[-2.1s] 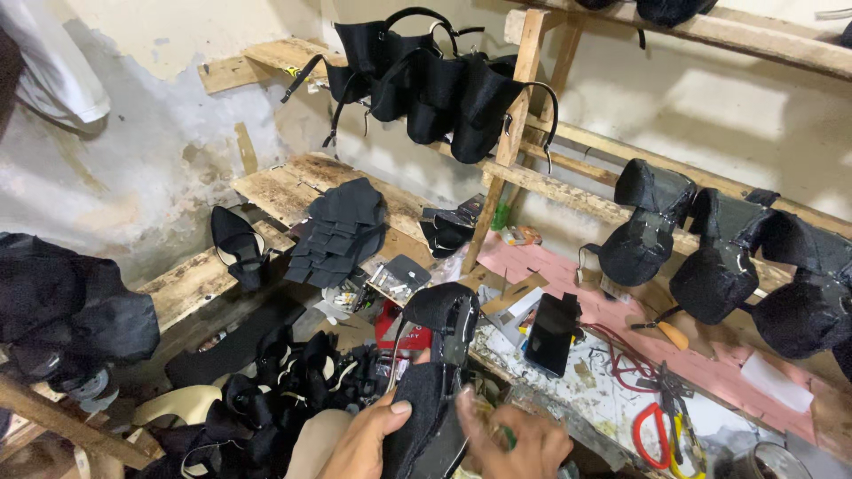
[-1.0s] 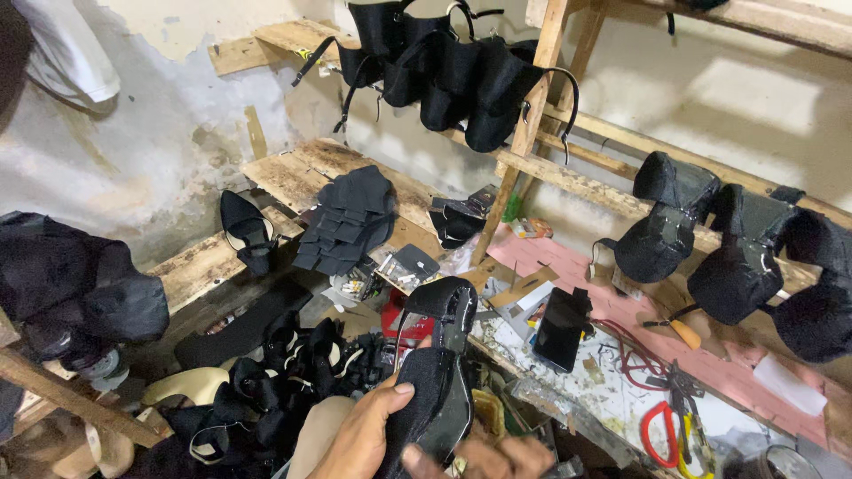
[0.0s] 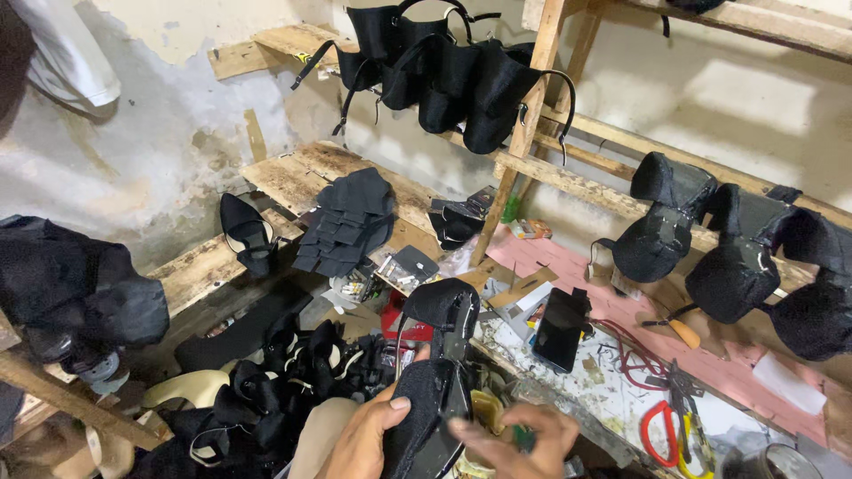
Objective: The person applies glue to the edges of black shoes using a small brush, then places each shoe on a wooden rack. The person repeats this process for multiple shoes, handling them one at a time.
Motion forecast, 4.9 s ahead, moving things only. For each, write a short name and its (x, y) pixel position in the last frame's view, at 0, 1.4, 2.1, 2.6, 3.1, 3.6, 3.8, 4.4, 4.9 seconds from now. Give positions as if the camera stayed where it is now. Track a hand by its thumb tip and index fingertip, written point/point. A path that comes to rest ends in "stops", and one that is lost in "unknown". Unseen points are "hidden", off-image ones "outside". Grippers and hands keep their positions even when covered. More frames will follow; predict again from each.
left hand: (397, 401)/(430, 366) (411, 415)/(436, 373) stops
right hand: (462, 434)/(464, 427) (486, 429)/(474, 394) (486, 429)/(505, 406) (480, 430)/(491, 405) (487, 433)/(498, 408) (480, 426)/(467, 395) (477, 425)/(469, 391) (483, 426)/(485, 399) (479, 419)/(478, 391)

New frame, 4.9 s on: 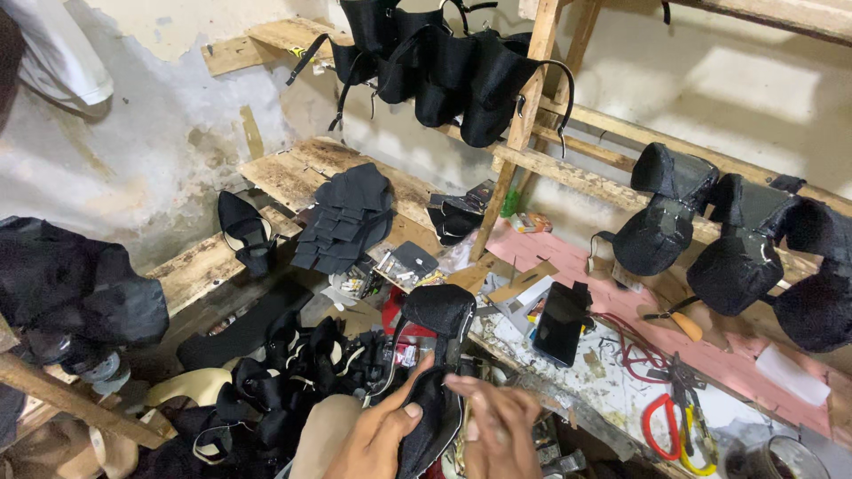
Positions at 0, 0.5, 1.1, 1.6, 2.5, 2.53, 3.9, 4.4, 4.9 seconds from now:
black pointed shoe with ankle strap: (433, 377) (435, 382) (433, 380) (431, 383) (423, 393) (423, 395) (425, 397) (398, 397) (410, 371)
left hand: (410, 410)/(431, 368) (421, 396)/(440, 358) (419, 394)/(435, 357) (416, 398)/(431, 360) (388, 408)/(413, 385) (388, 407)/(413, 386) (395, 400)/(418, 384) (361, 366)/(394, 367) (399, 363)/(404, 371)
right hand: (476, 417)/(474, 389) (473, 416)/(479, 375) (481, 407)/(497, 366) (481, 409)/(494, 370) (475, 407)/(447, 392) (476, 409)/(445, 389) (470, 420)/(436, 409) (462, 442)/(474, 425) (511, 402)/(481, 405)

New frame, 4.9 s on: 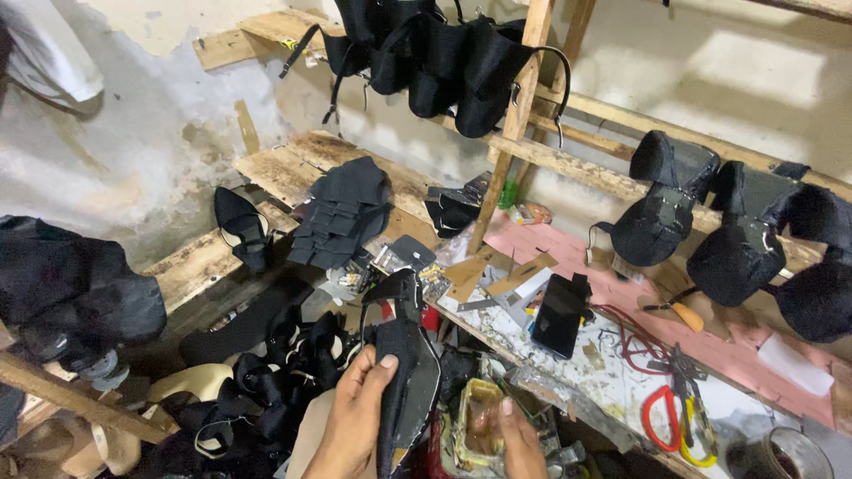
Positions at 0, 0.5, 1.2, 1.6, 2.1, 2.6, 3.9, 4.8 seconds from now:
black pointed shoe with ankle strap: (402, 366) (434, 389) (417, 397) (416, 403) (445, 358) (432, 363) (440, 391) (455, 430)
left hand: (390, 358)/(395, 366) (431, 371)/(433, 388) (423, 364)/(426, 380) (418, 360)/(423, 372) (424, 349)/(422, 313) (424, 364)/(428, 370) (428, 406)/(459, 374) (454, 427)/(449, 431)
right hand: (506, 396)/(477, 398) (478, 420)/(450, 390) (441, 446)/(410, 444) (440, 448)/(404, 448) (444, 394)/(523, 337) (490, 378)/(524, 326) (477, 437)/(470, 400) (522, 410)/(490, 379)

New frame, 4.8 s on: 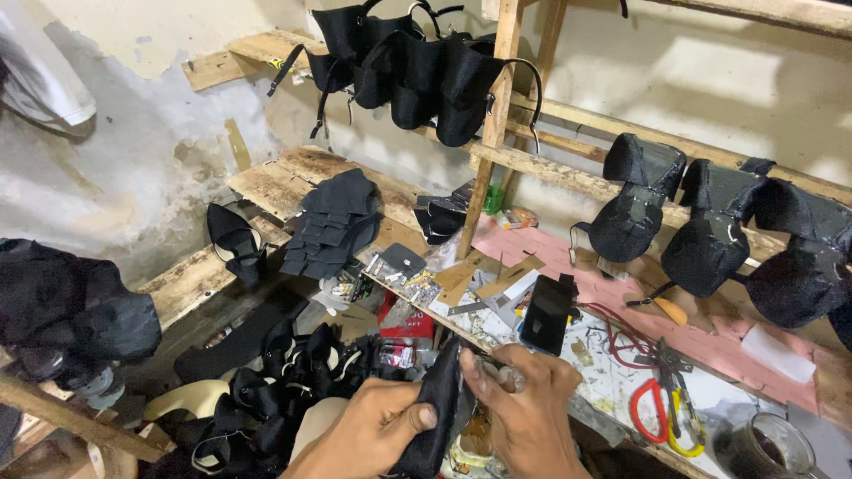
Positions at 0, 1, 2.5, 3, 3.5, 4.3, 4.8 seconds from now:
black pointed shoe with ankle strap: (437, 412) (416, 421) (422, 432) (405, 438) (403, 424) (425, 422) (407, 430)
left hand: (434, 409)/(432, 415) (417, 380)/(428, 401) (426, 373)/(431, 406) (414, 356)/(414, 397) (402, 348)/(416, 377) (422, 382)/(433, 414) (407, 362)/(425, 379)
right hand: (499, 391)/(467, 362) (462, 405)/(423, 391) (448, 417)/(437, 406) (425, 471)/(419, 420) (419, 461)/(400, 447) (456, 401)/(452, 376) (425, 447)/(405, 440)

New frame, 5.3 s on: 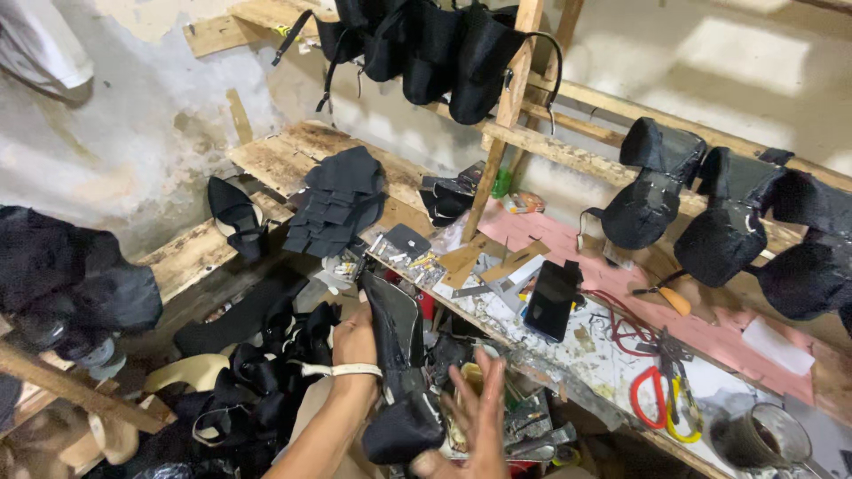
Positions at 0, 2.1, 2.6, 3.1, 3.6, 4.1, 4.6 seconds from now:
black pointed shoe with ankle strap: (398, 370) (553, 150) stops
black pointed shoe with ankle strap: (237, 218) (226, 201) (314, 304) (454, 359) (313, 356) (369, 309) (407, 301)
left hand: (367, 304)/(388, 318) (228, 222)/(209, 227) (304, 329)/(289, 337) (431, 434)/(428, 387) (276, 396)/(307, 368) (341, 331)/(380, 333) (390, 334)/(392, 327)
right hand: (421, 445)/(502, 362) (471, 358)/(486, 331) (441, 317)/(500, 293) (468, 342)/(547, 324) (457, 407)/(463, 373) (438, 398)/(458, 384) (487, 370)/(475, 364)

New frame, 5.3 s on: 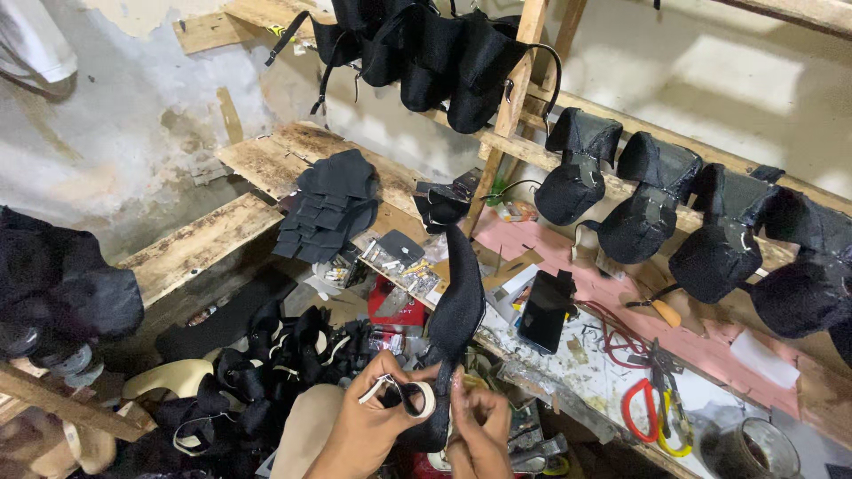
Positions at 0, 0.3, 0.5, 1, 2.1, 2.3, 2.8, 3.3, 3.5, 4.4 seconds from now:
black pointed shoe with ankle strap: (446, 339) (451, 351) (443, 362) (448, 372) (394, 399) (409, 409) (402, 416) (399, 421) (393, 431) (393, 423)
left hand: (427, 409)/(405, 386) (432, 405)/(412, 393) (420, 394)/(404, 388) (423, 382)/(410, 383) (357, 344)/(377, 337) (369, 353)/(391, 352) (390, 355)/(403, 366) (416, 349)/(421, 370) (420, 351)/(427, 368) (412, 355)/(417, 378)
right hand: (455, 420)/(449, 386) (474, 425)/(457, 385) (466, 422)/(446, 396) (461, 445)/(435, 418) (427, 438)/(429, 405) (455, 430)/(437, 390) (464, 423)/(428, 386) (458, 424)/(434, 394) (452, 432)/(429, 398) (458, 434)/(442, 405)

